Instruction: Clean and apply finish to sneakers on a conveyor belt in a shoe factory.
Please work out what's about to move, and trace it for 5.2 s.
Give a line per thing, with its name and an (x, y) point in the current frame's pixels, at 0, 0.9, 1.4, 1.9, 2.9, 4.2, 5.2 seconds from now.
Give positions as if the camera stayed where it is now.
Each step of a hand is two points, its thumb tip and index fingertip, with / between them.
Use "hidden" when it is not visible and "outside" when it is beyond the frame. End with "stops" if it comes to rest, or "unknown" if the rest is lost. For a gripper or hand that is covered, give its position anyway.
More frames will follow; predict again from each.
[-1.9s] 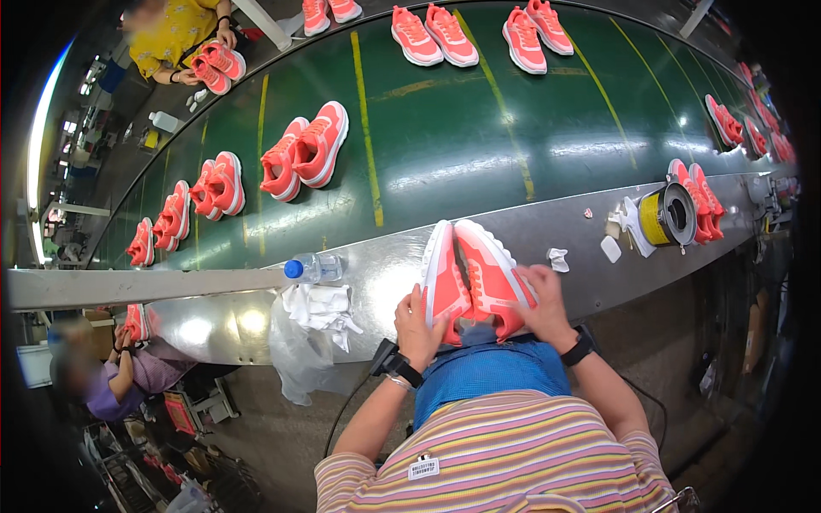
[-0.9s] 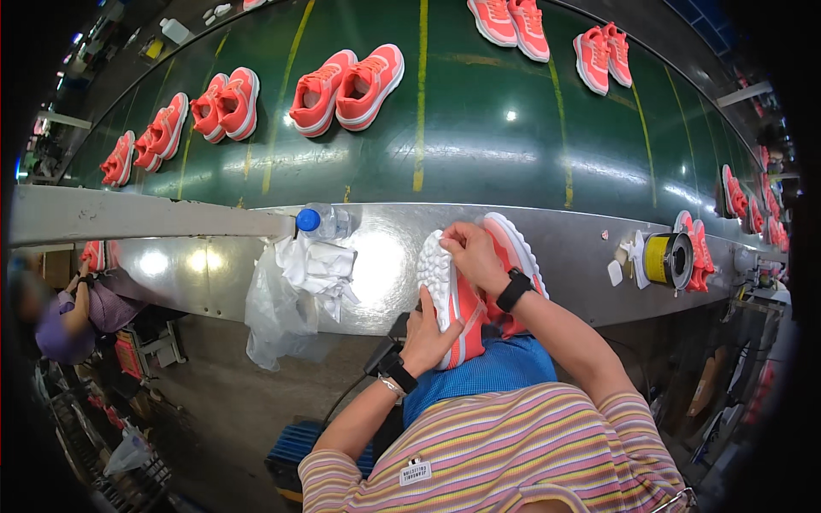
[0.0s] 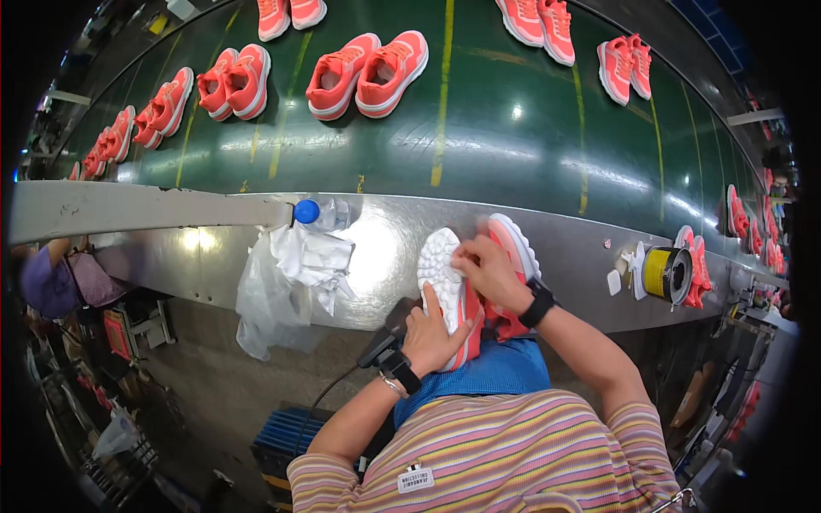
coral sneaker with white sole: (450, 298) (446, 299) (445, 307) (442, 304) (439, 300) (409, 293) (433, 307)
small white cloth wad: hidden hidden hidden (433, 288) (434, 275) (664, 272) hidden
left hand: (468, 324)/(420, 285) (458, 322)/(413, 287) (450, 326)/(412, 288) (447, 327)/(411, 290) (442, 324)/(410, 285) (421, 311)/(405, 272) (431, 330)/(401, 285)
right hand: (454, 260)/(457, 260) (444, 261)/(444, 259) (442, 259)/(445, 259) (437, 277)/(447, 280) (446, 280)/(440, 272) (664, 273)/(664, 272) (445, 258)/(446, 256)

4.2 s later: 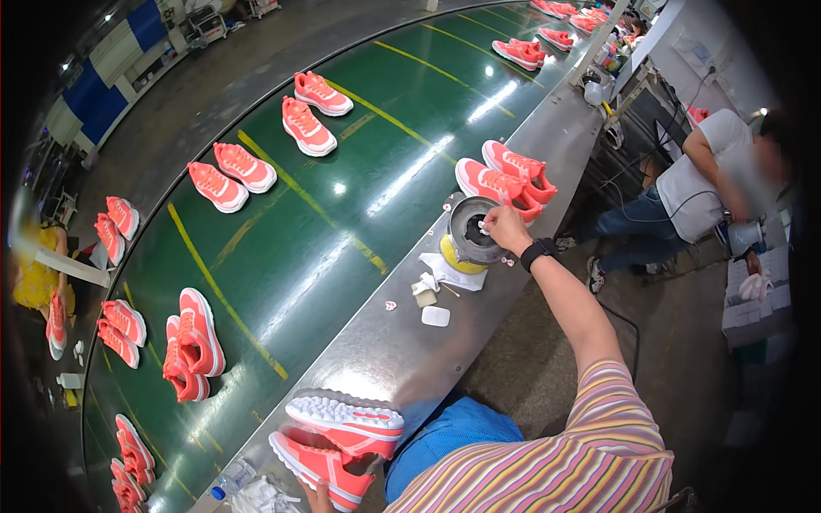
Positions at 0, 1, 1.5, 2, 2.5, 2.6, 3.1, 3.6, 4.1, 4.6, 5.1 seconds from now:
coral sneaker with white sole: (321, 468) (339, 465) (339, 471) (338, 472) (339, 474) (338, 473) (332, 468) (295, 459) (286, 458) (299, 446) (300, 456)
small white cloth wad: (484, 226) hidden hidden hidden (294, 479) (290, 472) (313, 484) (339, 496) (298, 500) (400, 355) (387, 355)
left hand: (335, 473)/(310, 457) (349, 480)/(316, 465) (350, 483)/(317, 468) (349, 485)/(317, 470) (338, 484)/(316, 469) (335, 483)/(316, 467) (323, 482)/(313, 467) (275, 469)/(287, 452) (266, 470)/(278, 449) (288, 467)/(298, 454) (287, 479)/(297, 462)
right hand: (486, 226)/(487, 223) (298, 447)/(298, 445) (301, 455)/(301, 455) (302, 454)/(302, 452) (307, 468)/(308, 466) (305, 464)/(307, 462) (352, 505)/(353, 502) (352, 489)/(351, 484) (318, 486)/(314, 483) (410, 348)/(410, 342) (362, 435)/(354, 393)

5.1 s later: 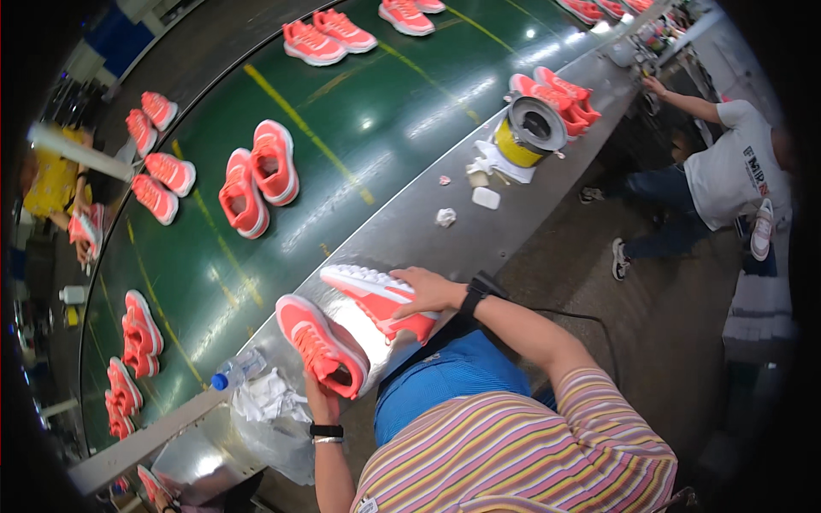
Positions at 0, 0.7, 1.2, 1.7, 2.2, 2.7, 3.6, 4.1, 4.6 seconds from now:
coral sneaker with white sole: (321, 344) (325, 340) (336, 316) (342, 314) (336, 312) (326, 300) (480, 44) (491, 36) (491, 36)
coral sneaker with white sole: (381, 299) (387, 257) (397, 277) (375, 281) (368, 287) (366, 266) (502, 27) (514, 26) (514, 26)
coral sneaker with white sole: (242, 194) (242, 194) (242, 194) (242, 194) (242, 194) (242, 194) (242, 200) (239, 194) (261, 232)
coral sneaker with white sole: (273, 163) (273, 163) (273, 163) (273, 163) (273, 163) (273, 163) (276, 183) (273, 184) (293, 215)
left hand: (302, 370)/(316, 352) (341, 368)/(318, 348) (346, 352)/(335, 334) (363, 347)/(345, 328) (350, 341)/(336, 322) (305, 332)/(304, 318) (301, 205)/(283, 177) (288, 208)/(269, 189) (305, 259)/(286, 233)
right hand: (398, 316)/(392, 274) (409, 237)/(378, 245) (412, 269)/(383, 291) (406, 272)/(391, 280) (383, 356)/(358, 332) (352, 336)/(358, 304) (528, 68)/(514, 52) (638, 18)/(627, 6) (645, 165)/(653, 165)

